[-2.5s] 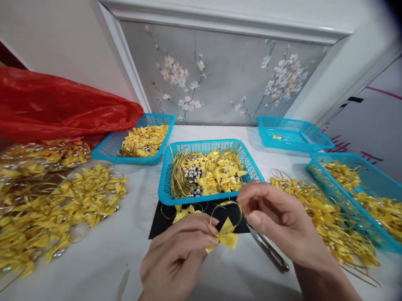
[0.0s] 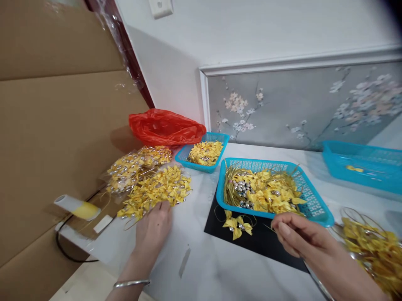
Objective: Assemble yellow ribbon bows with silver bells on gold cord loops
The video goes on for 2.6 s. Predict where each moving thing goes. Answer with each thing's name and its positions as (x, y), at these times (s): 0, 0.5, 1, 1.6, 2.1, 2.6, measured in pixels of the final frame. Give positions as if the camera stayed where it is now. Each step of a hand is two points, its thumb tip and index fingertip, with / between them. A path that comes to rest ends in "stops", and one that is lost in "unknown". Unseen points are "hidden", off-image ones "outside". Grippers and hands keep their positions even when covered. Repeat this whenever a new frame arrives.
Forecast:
short piece of gold cord: (268, 227) (274, 217) (271, 228) (271, 230) (295, 197) hidden
left hand: (169, 208)/(170, 211) (170, 197)/(171, 203) (159, 200)/(168, 195) (164, 201)/(175, 189) (240, 212)/(246, 216) (248, 210)/(245, 197)
right hand: (280, 220)/(274, 235) (282, 211)/(277, 224) (282, 221)/(277, 236) (281, 226)/(277, 235) (307, 201)/(298, 199) (267, 178)/(254, 176)

